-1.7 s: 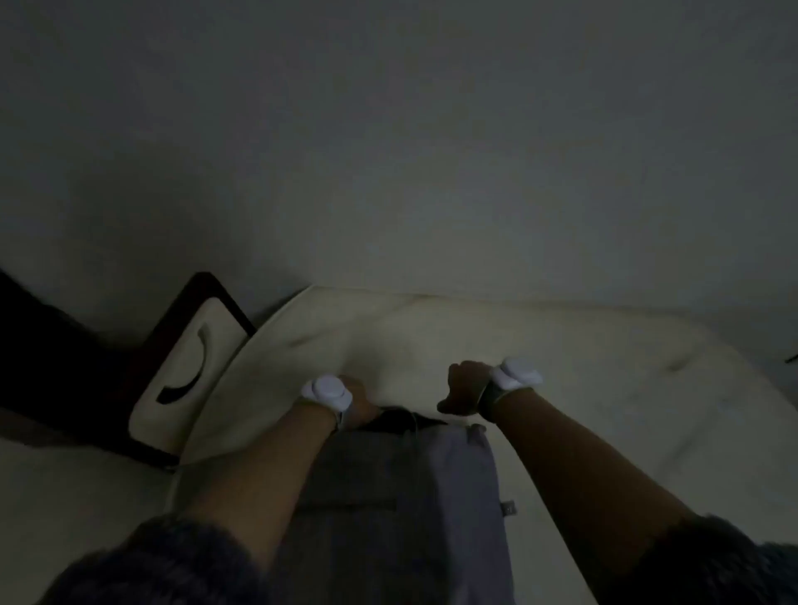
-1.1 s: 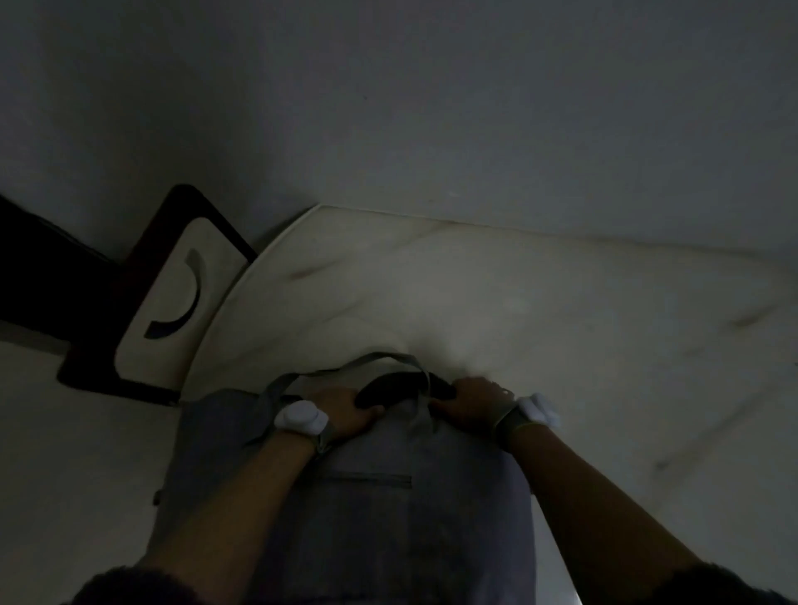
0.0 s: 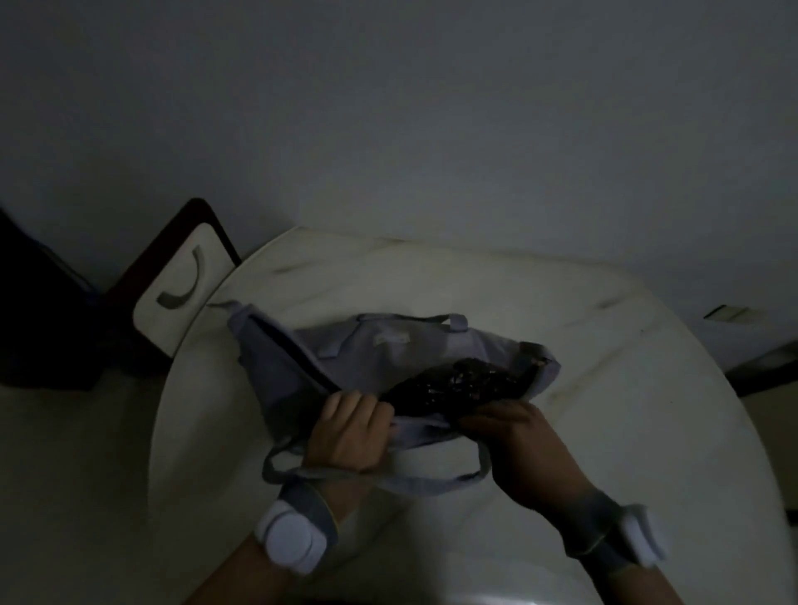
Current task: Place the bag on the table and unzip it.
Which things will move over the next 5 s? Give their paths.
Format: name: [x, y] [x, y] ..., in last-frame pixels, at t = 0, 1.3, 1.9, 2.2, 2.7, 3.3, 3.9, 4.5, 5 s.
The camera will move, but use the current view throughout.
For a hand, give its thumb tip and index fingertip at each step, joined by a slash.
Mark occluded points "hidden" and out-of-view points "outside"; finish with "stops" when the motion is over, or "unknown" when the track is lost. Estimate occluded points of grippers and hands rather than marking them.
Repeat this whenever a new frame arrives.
gray-purple fabric tote bag: [389, 380] [381, 399] [384, 382] [387, 402] [376, 408] [364, 406] [361, 405] [350, 401] [361, 381]
left hand: [389, 410]/[376, 424] [347, 569]/[358, 484] [377, 490]/[376, 476] [370, 400]/[367, 387] [368, 440]/[351, 409] [535, 435]/[531, 430] [542, 412]/[532, 422] [531, 412]/[521, 424] [555, 357]/[551, 375]
right hand: [483, 438]/[453, 423] [463, 274]/[469, 282] [480, 327]/[497, 345] [505, 326]/[511, 319] [539, 356]/[544, 363] [571, 396]/[575, 408] [540, 429]/[543, 423] [538, 412]/[526, 421] [564, 360]/[536, 403]

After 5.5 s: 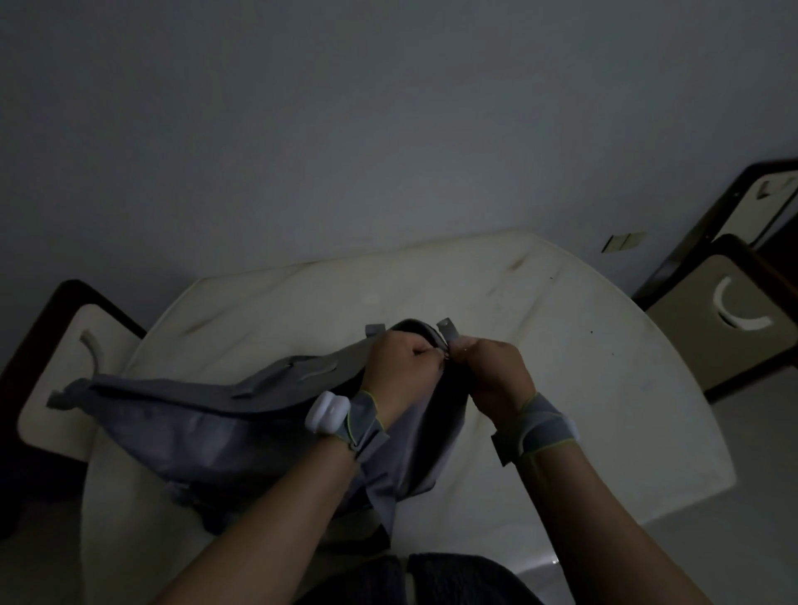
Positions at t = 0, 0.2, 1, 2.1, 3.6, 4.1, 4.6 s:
gray-purple fabric tote bag: [268, 424] [269, 428] [312, 433] [296, 424] [292, 431] [286, 440] [287, 444]
left hand: [436, 350]/[431, 368] [434, 352]/[426, 375] [371, 382]/[348, 388] [481, 364]/[467, 383] [456, 348]/[435, 360] [439, 373]/[427, 386] [432, 392]/[430, 408]
right hand: [450, 352]/[439, 352] [449, 349]/[443, 354] [450, 354]/[463, 344] [472, 380]/[481, 372] [455, 360]/[457, 382] [451, 358]/[452, 377] [447, 375]/[453, 396]

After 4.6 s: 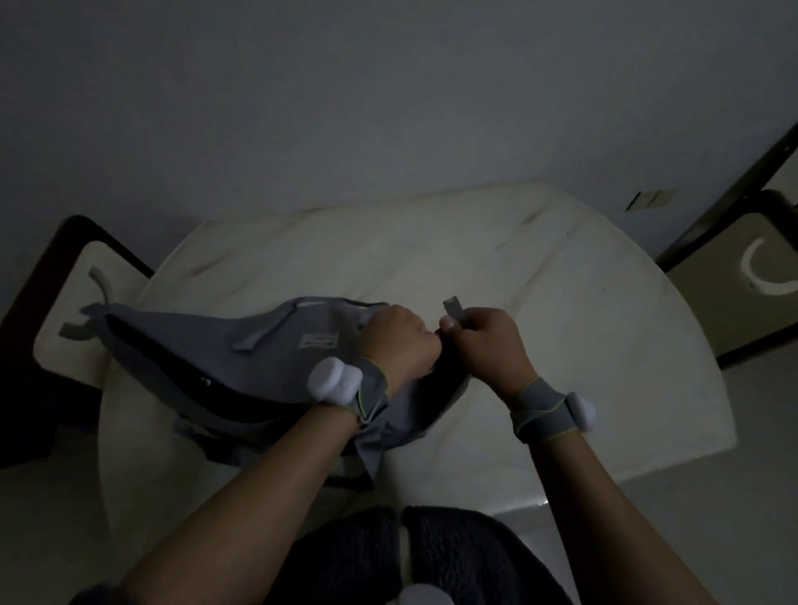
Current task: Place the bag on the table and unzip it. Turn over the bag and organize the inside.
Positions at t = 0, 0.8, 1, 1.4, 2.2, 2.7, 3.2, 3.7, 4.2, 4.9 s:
gray-purple fabric tote bag: [281, 374] [524, 198] [535, 250] [519, 299] [523, 291] [519, 277] [525, 285] [472, 302] [449, 321] [430, 331]
left hand: [428, 333]/[425, 349] [473, 93]/[471, 84] [455, 253]/[449, 261] [466, 340]/[442, 310] [430, 332]/[425, 321] [438, 312]/[439, 291] [447, 327]/[444, 322] [384, 253]/[361, 262] [389, 290]/[379, 286] [329, 238]/[323, 246]
right hand: [445, 318]/[450, 340] [528, 129]/[522, 145] [464, 265]/[462, 271] [507, 272]/[499, 265] [453, 319]/[465, 313] [448, 295]/[461, 298] [461, 303]/[476, 306] [486, 232]/[493, 234] [463, 250]/[476, 247] [591, 228]/[616, 236]

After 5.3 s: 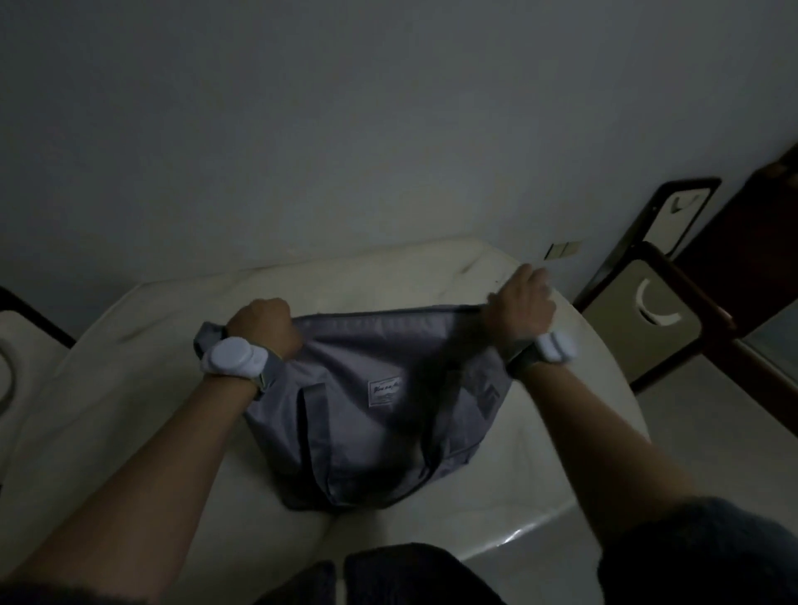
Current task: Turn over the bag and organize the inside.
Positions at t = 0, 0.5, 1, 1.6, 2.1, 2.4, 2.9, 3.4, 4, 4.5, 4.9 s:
gray-purple fabric tote bag: [374, 399] [367, 375] [248, 325] [278, 464] [271, 465] [268, 441] [281, 445] [293, 439] [297, 420] [308, 428] [308, 431]
left hand: [291, 329]/[279, 340] [377, 385]/[363, 395] [177, 295]/[102, 209] [257, 451]/[256, 426] [235, 402]/[232, 389] [152, 338]/[142, 350] [140, 395]/[143, 408] [256, 409]/[251, 415] [235, 443]/[240, 426] [275, 471]/[280, 453] [268, 472]/[276, 456]
right hand: [499, 295]/[518, 288] [355, 282]/[362, 293] [312, 216]/[311, 215] [299, 351]/[296, 344] [314, 343]/[314, 331] [258, 433]/[233, 413] [239, 328]/[279, 334] [309, 300]/[323, 294] [247, 464]/[274, 452] [289, 475]/[298, 476] [282, 481]/[290, 471]

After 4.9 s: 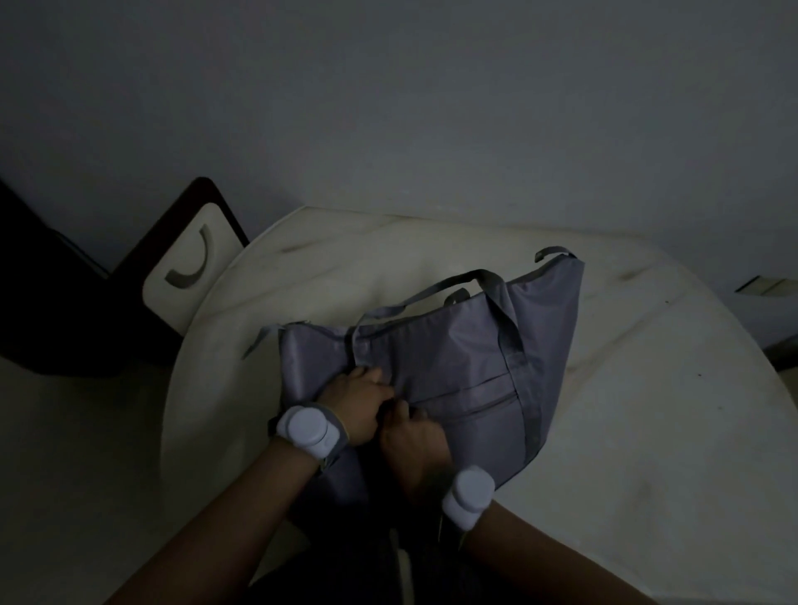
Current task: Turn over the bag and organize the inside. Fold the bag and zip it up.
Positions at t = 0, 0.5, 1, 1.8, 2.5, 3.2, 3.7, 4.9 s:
gray-purple fabric tote bag: [424, 393] [423, 392] [416, 394] [373, 350] [355, 310] [349, 350] [352, 360] [353, 351]
left hand: [379, 415]/[388, 403] [377, 428]/[390, 406] [388, 424]/[378, 410] [341, 319]/[330, 306] [352, 390]/[355, 360] [314, 346]/[311, 348] [352, 414]/[350, 402] [359, 391]/[340, 359]
right hand: [391, 431]/[397, 423] [388, 436]/[399, 433] [406, 419]/[419, 406] [475, 347]/[485, 351] [444, 364]/[434, 322] [438, 353]/[449, 353] [445, 414]/[455, 375] [453, 366]/[456, 357]

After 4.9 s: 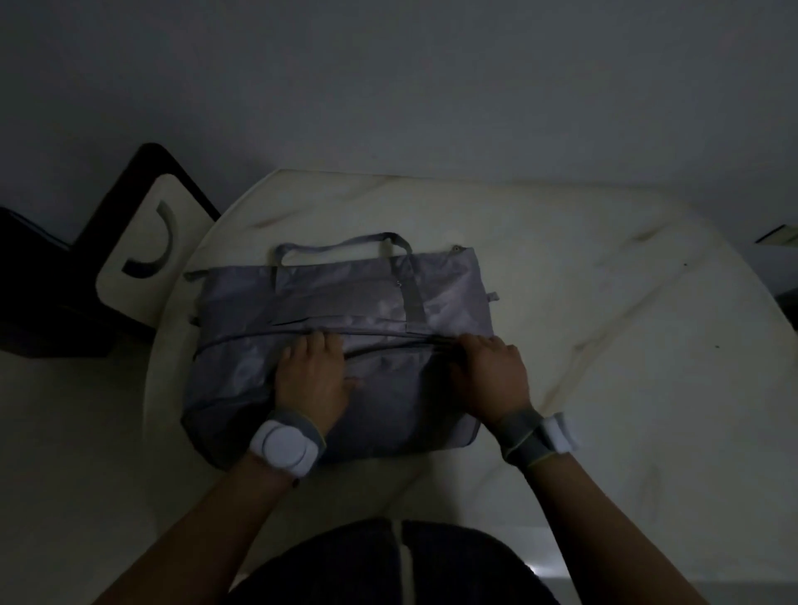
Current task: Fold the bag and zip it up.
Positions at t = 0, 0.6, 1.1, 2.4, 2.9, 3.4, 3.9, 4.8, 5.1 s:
gray-purple fabric tote bag: [339, 353] [343, 355] [343, 361] [344, 357] [343, 350] [350, 350] [362, 316] [442, 263] [451, 265]
left hand: [349, 396]/[325, 363] [315, 400]/[314, 400] [302, 401]/[304, 401] [409, 373]/[408, 356] [407, 366]/[399, 358] [465, 361]/[459, 352] [452, 255]/[448, 254] [356, 315]/[353, 314] [371, 329]/[383, 313]
right hand: [452, 364]/[456, 353] [330, 360]/[351, 358] [333, 361]/[346, 364] [430, 344]/[435, 355] [486, 352]/[497, 376] [465, 405]/[479, 400] [478, 292]/[483, 297] [479, 340]/[473, 313] [395, 346]/[408, 319]

